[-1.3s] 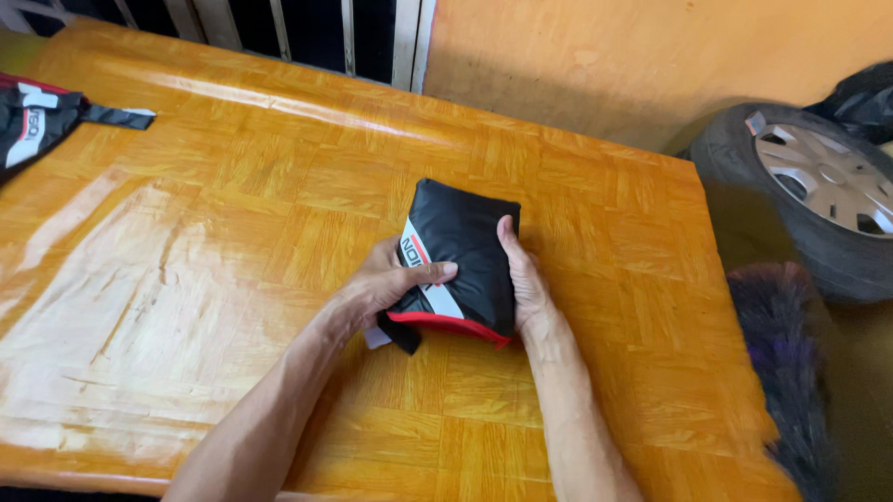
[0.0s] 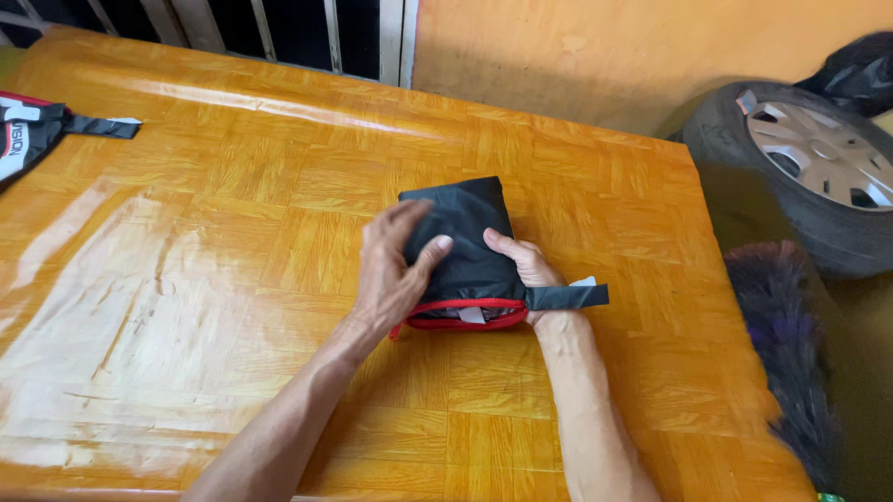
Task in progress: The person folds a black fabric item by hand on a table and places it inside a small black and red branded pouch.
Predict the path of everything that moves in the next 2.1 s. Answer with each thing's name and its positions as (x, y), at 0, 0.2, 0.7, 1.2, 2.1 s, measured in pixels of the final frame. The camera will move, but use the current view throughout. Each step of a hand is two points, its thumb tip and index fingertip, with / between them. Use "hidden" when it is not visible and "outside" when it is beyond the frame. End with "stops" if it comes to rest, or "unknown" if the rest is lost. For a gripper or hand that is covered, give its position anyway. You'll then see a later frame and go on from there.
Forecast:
black pouch with red zipper: (459, 254) (448, 240) (454, 242) (476, 263) (476, 265)
left hand: (451, 249)/(433, 220) (458, 239)/(434, 234) (454, 247)/(435, 236) (462, 267)/(467, 231) (466, 327)/(482, 260)
right hand: (480, 240)/(471, 247) (473, 241)/(470, 236) (480, 246)/(477, 243) (485, 223)/(487, 199) (485, 338)/(483, 249)

